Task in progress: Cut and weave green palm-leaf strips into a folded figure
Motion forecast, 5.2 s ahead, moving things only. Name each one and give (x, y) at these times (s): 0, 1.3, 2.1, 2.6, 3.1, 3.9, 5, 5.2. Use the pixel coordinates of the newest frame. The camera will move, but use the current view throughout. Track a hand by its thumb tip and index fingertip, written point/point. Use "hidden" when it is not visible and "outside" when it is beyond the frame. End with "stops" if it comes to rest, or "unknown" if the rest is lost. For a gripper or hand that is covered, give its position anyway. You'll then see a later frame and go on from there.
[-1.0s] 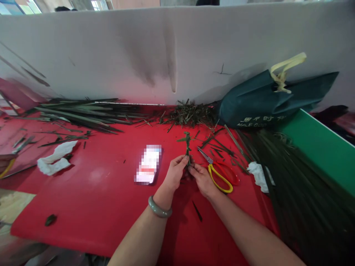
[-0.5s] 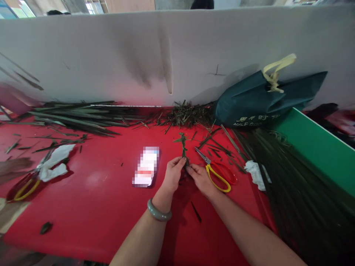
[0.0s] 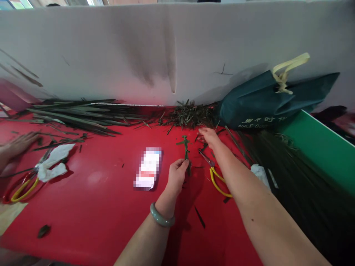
woven palm-leaf figure: (186, 149) (188, 150) (189, 151) (189, 151) (188, 152) (196, 154) (192, 154) (195, 153)
woven palm-leaf figure: (205, 143) (210, 145) (213, 143) (215, 155) (210, 157) (201, 162) (217, 157) (217, 157)
left hand: (189, 160)/(192, 164) (194, 164)/(195, 168) (192, 165)/(194, 162) (193, 163)/(194, 161) (196, 166)/(198, 165) (197, 167)/(199, 167) (196, 167)/(201, 166) (198, 167)/(202, 168)
right hand: (199, 128)/(199, 130) (215, 156)/(214, 156) (206, 164)/(206, 162) (207, 165)/(206, 164) unknown

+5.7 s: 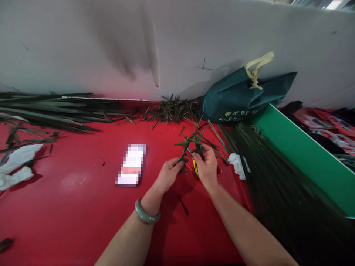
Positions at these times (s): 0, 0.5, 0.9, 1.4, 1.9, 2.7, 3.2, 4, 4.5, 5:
woven palm-leaf figure: (185, 148) (187, 149) (186, 149) (184, 147) (181, 146) (213, 139) (195, 141) (174, 145) (183, 145) (177, 140)
woven palm-leaf figure: (197, 146) (194, 147) (193, 147) (193, 146) (194, 145) (217, 136) (201, 144) (187, 145) (198, 131) (198, 131)
left hand: (185, 161)/(186, 166) (187, 163)/(188, 168) (186, 162)/(189, 167) (183, 160)/(187, 162) (180, 157)/(186, 162) (186, 166)/(189, 167) (174, 158)/(177, 159) (178, 158)/(183, 160) (176, 158)/(179, 163) (175, 157)/(178, 160)
right hand: (193, 153)/(198, 146) (194, 153)/(197, 147) (192, 154)/(195, 148) (191, 154)/(194, 148) (194, 152)/(197, 146) (206, 147)/(210, 143) (199, 150)/(200, 149) (184, 156)/(187, 138) (200, 143)/(195, 146) (178, 138)/(177, 135)

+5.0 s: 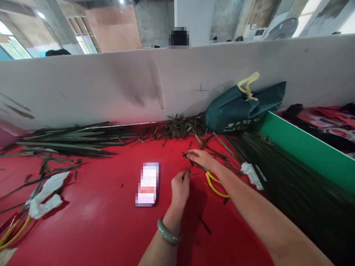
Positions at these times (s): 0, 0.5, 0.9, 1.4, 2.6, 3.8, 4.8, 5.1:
woven palm-leaf figure: (187, 156) (197, 159) (201, 154) (199, 150) hidden hidden hidden hidden
long green palm-leaf strip: hidden hidden hidden hidden hidden hidden (331, 76) (213, 163)
left hand: (188, 172)/(192, 175) (195, 176)/(197, 177) (193, 174)/(195, 174) (192, 174)/(194, 175) (205, 185)/(206, 188) (206, 187)/(207, 188) (204, 184)/(206, 185) (192, 175)/(198, 178)
right hand: (189, 154)/(187, 150) (204, 169)/(202, 169) (202, 168)/(198, 164) (193, 170)/(192, 171) (257, 172)/(256, 166) unknown

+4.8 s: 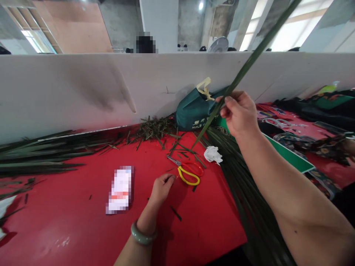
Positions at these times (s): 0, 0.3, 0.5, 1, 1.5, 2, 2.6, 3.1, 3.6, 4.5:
long green palm-leaf strip: (236, 83) (175, 156) (165, 174) (167, 186) (162, 192) (161, 197) (159, 199) (162, 202) (160, 204) (160, 209)
left hand: (174, 177)/(176, 178) (160, 171)/(167, 173) (164, 173)/(167, 177) (169, 178)/(167, 183) (166, 174)/(166, 178) (166, 175)/(167, 176) (167, 175)/(168, 179) (168, 177)/(167, 185) (167, 175)/(168, 178) (164, 171)/(164, 177)
right hand: (223, 98)/(221, 97) (176, 146)/(178, 145) (166, 163)/(167, 161) (171, 158)/(170, 158) (165, 168)/(165, 166) (163, 171)/(161, 172) (167, 167)/(164, 162) (171, 163)/(167, 161) (167, 168)/(162, 168) (189, 172)/(186, 164)

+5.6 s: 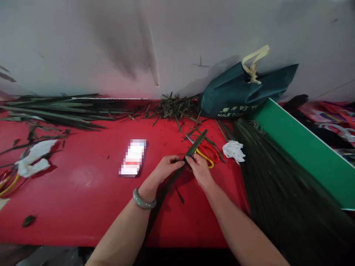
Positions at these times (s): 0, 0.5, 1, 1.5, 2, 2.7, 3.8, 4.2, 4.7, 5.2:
long green palm-leaf strip: (176, 174) (175, 174) (173, 174) (178, 166) (179, 159) (174, 157) (167, 155) (173, 157) (190, 162) (199, 157)
left hand: (183, 161)/(183, 163) (178, 157)/(179, 160) (178, 156)/(179, 159) (174, 153)/(174, 154) (177, 157)/(178, 161) (174, 154)/(174, 159) (169, 150)/(169, 155) (176, 155)/(173, 161) (189, 169)/(189, 171) (188, 166)/(193, 173)
right hand: (187, 156)/(187, 161) (183, 162)/(181, 164) (180, 163)/(179, 158) (175, 169)/(174, 172) (179, 166)/(178, 169) (177, 173)/(177, 176) (166, 216)/(159, 220) (202, 167)/(195, 170) (191, 158)/(192, 164) (199, 156)/(195, 155)

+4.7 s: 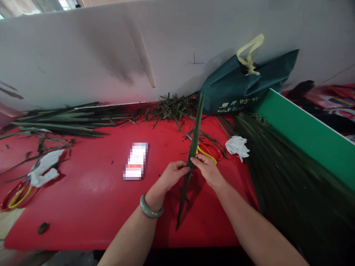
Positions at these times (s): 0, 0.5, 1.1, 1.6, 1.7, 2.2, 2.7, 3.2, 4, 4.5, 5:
long green palm-leaf strip: (191, 161) (199, 155) (196, 153) (200, 152) (200, 152) (199, 150) (196, 152) (188, 156) (180, 157) (183, 159) (184, 161)
left hand: (190, 168)/(191, 170) (189, 166)/(195, 172) (193, 170)/(191, 172) (192, 172)/(192, 173) (192, 172)/(192, 173) (191, 172)/(190, 172) (186, 165)/(185, 164) (183, 163)/(184, 163) (183, 161)/(183, 161) (183, 162)/(184, 162) (186, 165)/(187, 165)
right hand: (191, 158)/(193, 164) (199, 155)/(195, 154) (194, 157)/(193, 161) (199, 154)/(199, 160) (199, 154)/(199, 161) (196, 157)/(198, 165) (194, 158)/(195, 165) (188, 164)/(188, 169) (186, 164)/(187, 160) (186, 164)/(187, 166) (187, 163)/(187, 165)

